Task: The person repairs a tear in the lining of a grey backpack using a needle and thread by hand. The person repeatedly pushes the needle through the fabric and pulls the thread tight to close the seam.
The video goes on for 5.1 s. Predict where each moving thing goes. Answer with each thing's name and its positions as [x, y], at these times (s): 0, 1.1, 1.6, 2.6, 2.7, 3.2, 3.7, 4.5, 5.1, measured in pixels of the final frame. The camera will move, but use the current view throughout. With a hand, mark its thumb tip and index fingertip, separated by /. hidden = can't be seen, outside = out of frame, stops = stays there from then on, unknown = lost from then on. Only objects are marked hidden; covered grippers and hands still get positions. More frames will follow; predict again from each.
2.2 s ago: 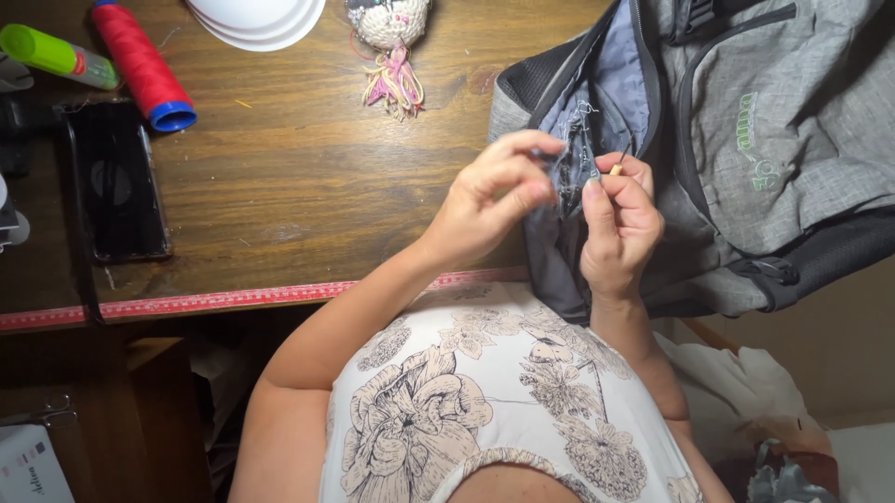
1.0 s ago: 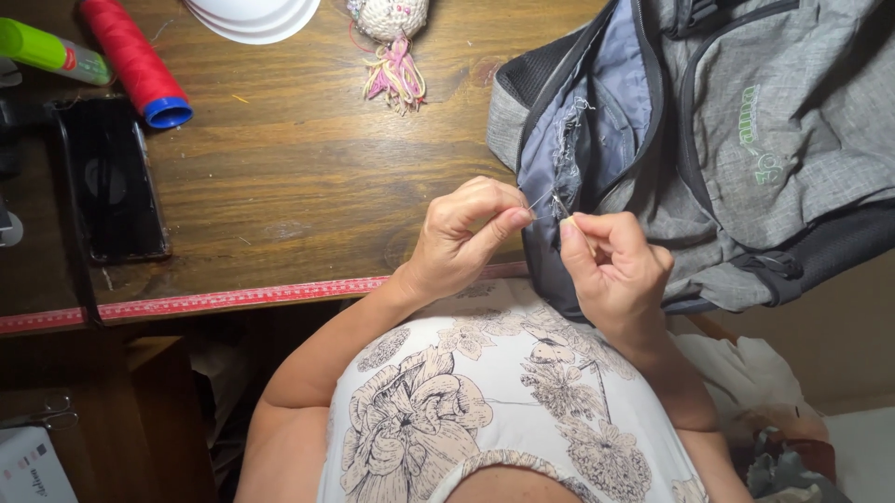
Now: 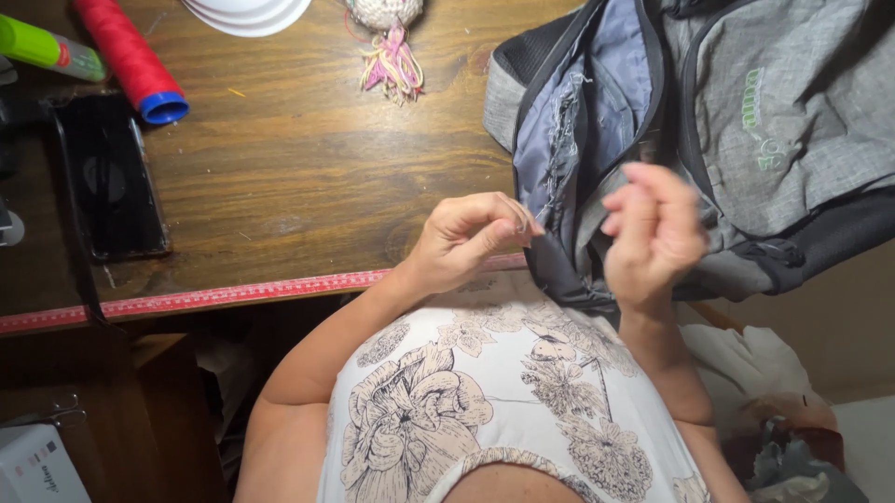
grey backpack: [706, 137] [713, 133] [715, 130] [708, 119] [705, 118] [699, 117] [695, 124] [703, 123] [711, 133]
needle tool with cream handle: hidden [620, 144] [612, 143] [625, 31] [635, 11] [590, 74] [587, 83] [618, 96] [616, 128]
left hand: [514, 222]/[516, 245] [571, 203]/[571, 185] [591, 166]/[581, 160] [555, 151]/[556, 139] [553, 157]/[545, 148] [550, 160]/[555, 145] [550, 167]/[563, 149] [546, 167]/[532, 132] [547, 138]/[555, 136]
right hand: [643, 182]/[632, 172] [582, 163]/[598, 160] [598, 161]/[593, 155] [615, 50]/[609, 63] [621, 37]/[616, 56] [556, 102]/[573, 100] [576, 108]/[567, 91] [606, 117]/[599, 111] [598, 144]/[621, 135]

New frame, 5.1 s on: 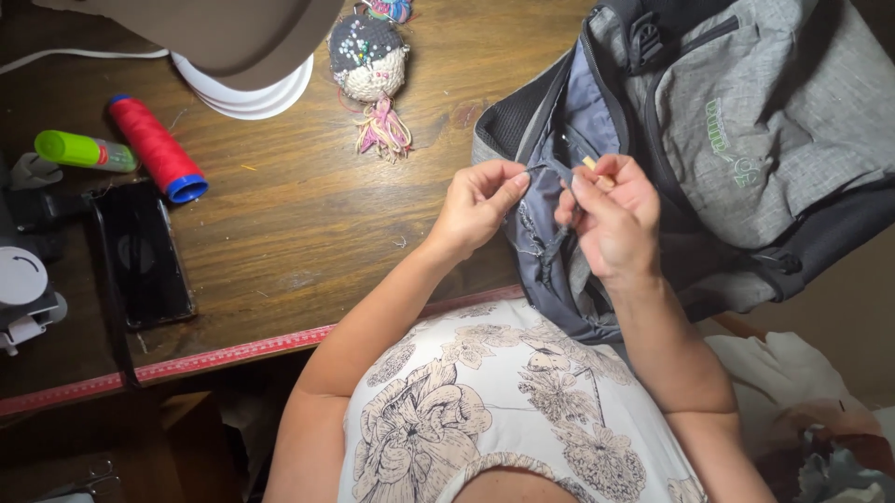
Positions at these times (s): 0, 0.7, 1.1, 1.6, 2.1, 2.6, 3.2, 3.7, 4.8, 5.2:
grey backpack: [678, 156] [677, 172] [677, 169] [668, 174] [665, 180] stops
needle tool with cream handle: [589, 162] [616, 183] [628, 176] [609, 183] [585, 253] [553, 252] [545, 260] hidden [576, 213] [573, 211]
left hand: [529, 176]/[536, 174] [555, 245]/[553, 226] [541, 225]/[546, 211] [533, 241]/[529, 239] [522, 258]/[530, 256] [523, 261]/[530, 262] [529, 264]/[541, 265] [434, 234]/[439, 224] [517, 224]/[527, 226] [519, 229]/[516, 220]
right hand: [574, 178]/[594, 168] [583, 223]/[614, 200] [580, 210]/[605, 194] [579, 213]/[596, 195] [601, 253]/[587, 245] [575, 253]/[559, 248] [546, 263]/[551, 255] [586, 230]/[576, 215] [557, 225]/[559, 225] [558, 228]/[557, 228]

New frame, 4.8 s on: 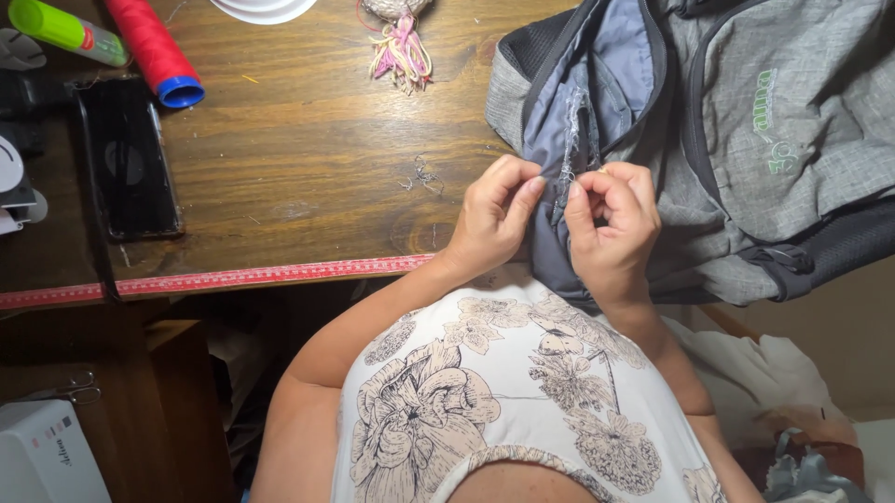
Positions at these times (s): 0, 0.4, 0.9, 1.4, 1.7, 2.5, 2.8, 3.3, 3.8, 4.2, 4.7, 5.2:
grey backpack: [708, 142] [706, 138] [704, 136] [714, 132] [712, 133] [708, 127] [703, 124] [702, 131] [713, 149] [728, 158] [706, 181] [678, 190]
needle tool with cream handle: [601, 170] [599, 169] [596, 173] [609, 174] [602, 146] hidden hidden hidden hidden hidden [574, 249] [584, 245]
left hand: [536, 175]/[545, 179] [536, 182]/[534, 172] [558, 201]/[561, 183] [549, 203]/[552, 206] [532, 172]/[512, 146] [616, 231]/[625, 205] [604, 302]/[641, 248] [566, 183]/[572, 125] [575, 181]/[555, 182] [595, 206]/[574, 208] [599, 213]/[585, 210] [593, 221]/[589, 220]
right hand: [579, 182]/[580, 182] [579, 185]/[578, 185] [578, 197]/[577, 201] [580, 193]/[583, 189] [556, 168]/[576, 160] [588, 166]/[589, 168] [613, 143]/[612, 146] [581, 148]/[603, 145] [609, 153]/[637, 149] [654, 188]/[713, 157] [575, 251]/[578, 239] [655, 260]/[663, 244]

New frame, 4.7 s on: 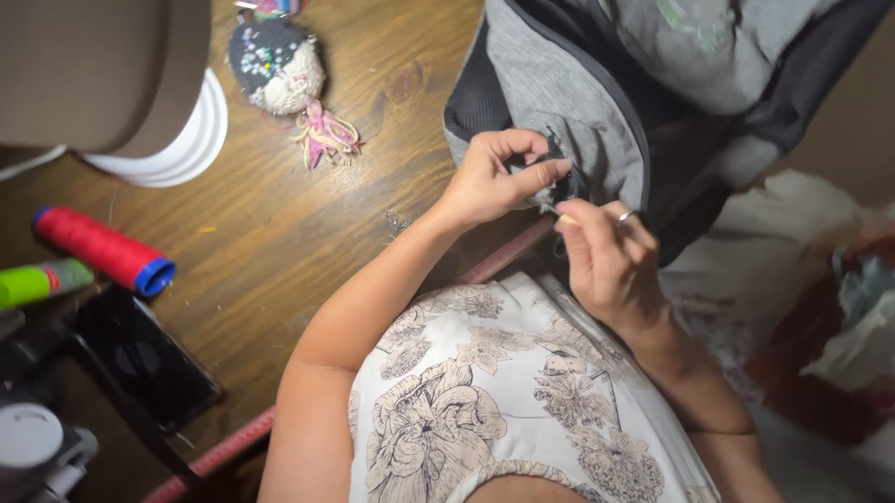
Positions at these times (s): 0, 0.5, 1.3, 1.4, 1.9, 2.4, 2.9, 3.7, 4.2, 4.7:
grey backpack: [643, 98] [624, 120] [619, 125] [621, 123] [620, 120] stops
needle tool with cream handle: [564, 218] [570, 210] [579, 196] [578, 195] [575, 203] [575, 195] [574, 191] [573, 185] [589, 171] [578, 187]
right hand: [565, 220]/[562, 207] [639, 193]/[637, 174] [583, 202]/[587, 203] [580, 203]/[583, 204] [583, 210]/[582, 209] [580, 199]/[581, 200] [569, 189]/[581, 192] [581, 189]/[584, 186] [595, 168]/[598, 166] [583, 189]/[590, 193]

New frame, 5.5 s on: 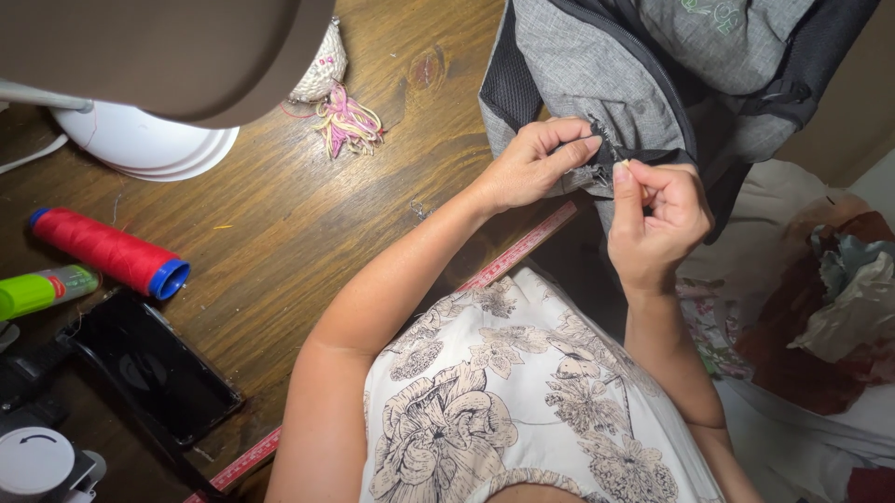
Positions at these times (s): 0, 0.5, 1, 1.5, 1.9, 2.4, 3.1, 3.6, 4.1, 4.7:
needle tool with cream handle: [622, 162] [617, 157] [623, 149] [618, 163] [619, 163] [612, 155] [617, 154] [619, 134] [652, 161] [638, 98]
left hand: [597, 143]/[592, 167] [594, 140]/[594, 163] [595, 140]/[592, 163] [590, 133]/[584, 165] [590, 133]/[587, 164] [587, 132]/[582, 166] [590, 134]/[589, 154] [591, 133]/[595, 150] [606, 163]/[603, 159] [595, 147]/[583, 159]
right hand: [629, 164]/[634, 168] [618, 155]/[627, 159] [624, 141]/[630, 148] [620, 159]/[629, 163] [623, 162]/[631, 166] [613, 153]/[620, 159] [617, 155]/[633, 156] [631, 120]/[631, 124] [669, 161]/[655, 143] [643, 104]/[644, 89]

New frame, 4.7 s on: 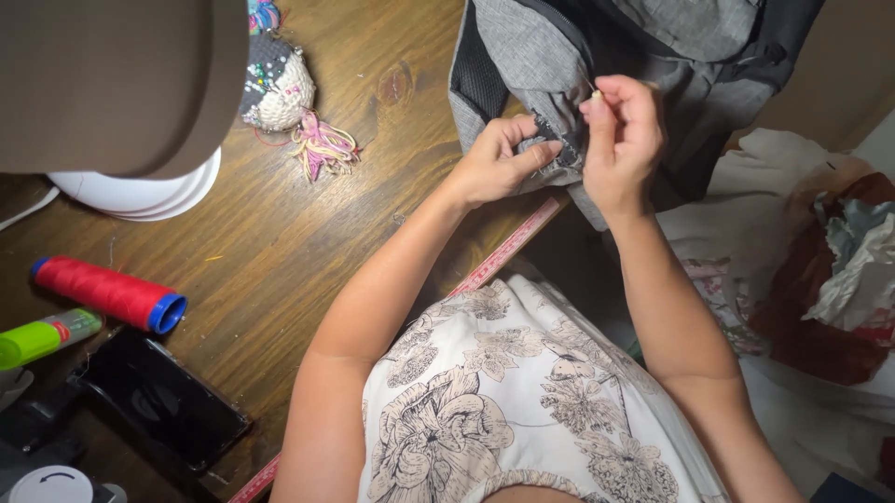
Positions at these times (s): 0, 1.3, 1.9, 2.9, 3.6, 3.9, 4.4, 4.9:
grey backpack: [622, 81] [627, 97] [594, 78] [589, 101] [584, 97] [589, 91] stops
needle tool with cream handle: [596, 95] [610, 163] [536, 144] [561, 186] [555, 176] [566, 178] [560, 174] [558, 163]
left hand: [561, 146]/[551, 159] [580, 164]/[575, 155] [510, 153]/[503, 151] [521, 132]/[523, 143] [535, 138]/[521, 157] [537, 140]/[522, 160] [534, 136]/[513, 161] [532, 155]/[522, 158]
right hand: [601, 101]/[600, 86] [617, 163]/[619, 156] [543, 139]/[534, 132] [568, 189]/[568, 177] [554, 175]/[557, 168] [572, 179]/[572, 174] [564, 175]/[562, 170] [564, 159]/[565, 161]

